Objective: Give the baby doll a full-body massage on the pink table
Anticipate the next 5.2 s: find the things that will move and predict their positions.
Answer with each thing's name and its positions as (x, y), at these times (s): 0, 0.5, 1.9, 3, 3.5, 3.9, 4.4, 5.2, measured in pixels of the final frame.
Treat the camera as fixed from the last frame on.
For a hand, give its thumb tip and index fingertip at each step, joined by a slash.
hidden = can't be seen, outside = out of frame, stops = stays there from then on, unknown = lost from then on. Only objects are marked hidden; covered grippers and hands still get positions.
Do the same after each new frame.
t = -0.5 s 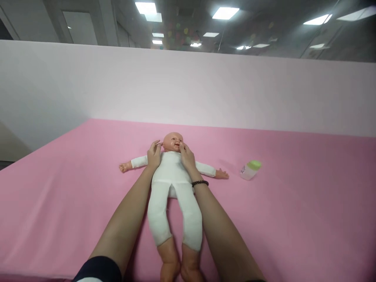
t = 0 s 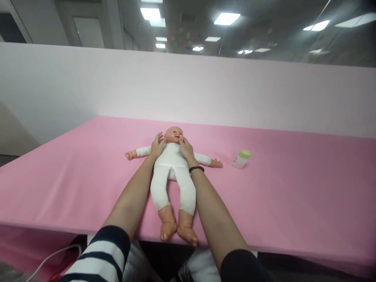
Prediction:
left hand: (165, 138)/(162, 133) (174, 130)/(171, 123) (172, 131)/(171, 127) stops
right hand: (180, 136)/(179, 137) (180, 135)/(178, 140) (176, 131)/(175, 129) unknown

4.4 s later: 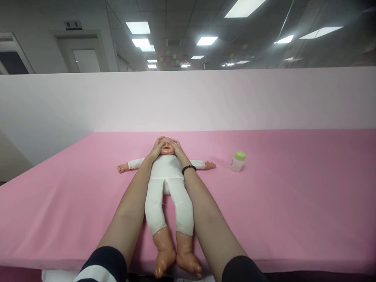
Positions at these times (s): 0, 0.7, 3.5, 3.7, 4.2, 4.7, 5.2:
left hand: (165, 143)/(164, 137) (164, 142)/(165, 137) (164, 141)/(164, 137) (164, 141)/(164, 137) (165, 142)/(164, 137) (164, 144)/(161, 138) (167, 151)/(160, 138)
right hand: (168, 142)/(171, 140) (171, 141)/(170, 140) (169, 141)/(168, 140) (170, 141)/(169, 141) (169, 141)/(170, 141) (169, 144)/(171, 138) (168, 152)/(172, 139)

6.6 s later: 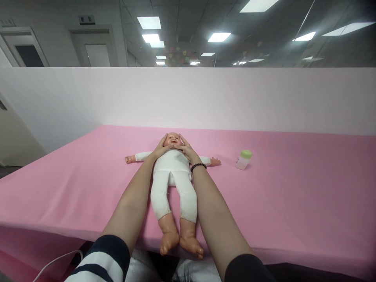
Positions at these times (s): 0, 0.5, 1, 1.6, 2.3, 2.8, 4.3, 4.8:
left hand: (174, 144)/(167, 134) (174, 145)/(167, 133) (172, 144)/(167, 133) (173, 145)/(167, 133) (174, 145)/(167, 132) (173, 145)/(169, 131) (169, 141)/(166, 133) (166, 156)/(168, 143)
right hand: (174, 147)/(179, 135) (175, 145)/(179, 134) (175, 146)/(179, 134) (175, 146)/(179, 134) (175, 146)/(179, 134) (176, 145)/(179, 134) (180, 135)/(178, 135) (172, 151)/(171, 143)

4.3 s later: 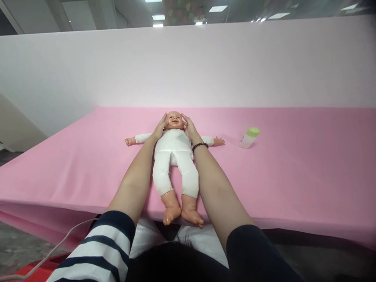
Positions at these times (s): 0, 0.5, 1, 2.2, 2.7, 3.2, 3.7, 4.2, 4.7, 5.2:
small clear bottle with green cap: (250, 138) (250, 138) (250, 138) (228, 120) (189, 120) (209, 150) stops
left hand: (169, 121)/(166, 112) (167, 137)/(168, 124) (167, 137)/(171, 128) (168, 137)/(168, 128) (160, 114)/(172, 110) (180, 129)/(195, 133) (184, 134)/(199, 141) stops
right hand: (182, 114)/(179, 114) (173, 131)/(171, 123) (173, 136)/(170, 130) (220, 113)/(226, 113) (183, 121)/(192, 108) (201, 149)/(205, 138) (207, 144)/(200, 133) (204, 144)/(197, 130) (211, 142)/(198, 129) (209, 143)/(197, 134)

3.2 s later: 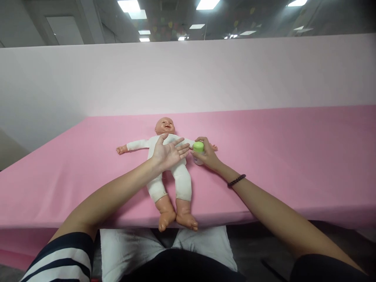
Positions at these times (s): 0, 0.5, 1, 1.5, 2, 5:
small clear bottle with green cap: (198, 153) (198, 157) (198, 157) (198, 155) (197, 155) (234, 147)
left hand: (170, 134)/(184, 137) (174, 139)/(189, 144) (175, 139)/(191, 145) (175, 139)/(191, 147) (174, 138)/(190, 145) (179, 110)/(178, 100)
right hand: (191, 152)/(194, 142) (195, 147)/(189, 137) (193, 147)/(186, 135) (199, 144)/(187, 133) (197, 145)/(186, 138) (163, 108)/(160, 101)

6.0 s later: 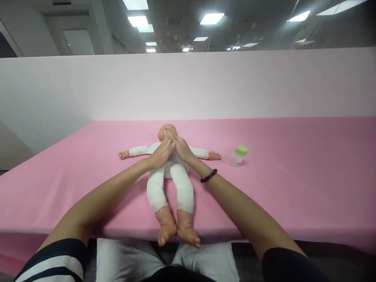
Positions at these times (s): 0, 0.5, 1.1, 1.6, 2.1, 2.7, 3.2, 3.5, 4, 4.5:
left hand: (177, 142)/(178, 129) (169, 155)/(173, 147) (157, 150)/(158, 151) (166, 155)/(167, 144) (162, 149)/(163, 149) (166, 155)/(168, 145) (162, 151)/(165, 151) (166, 156)/(170, 148) (163, 152)/(162, 144) (165, 155)/(168, 149)

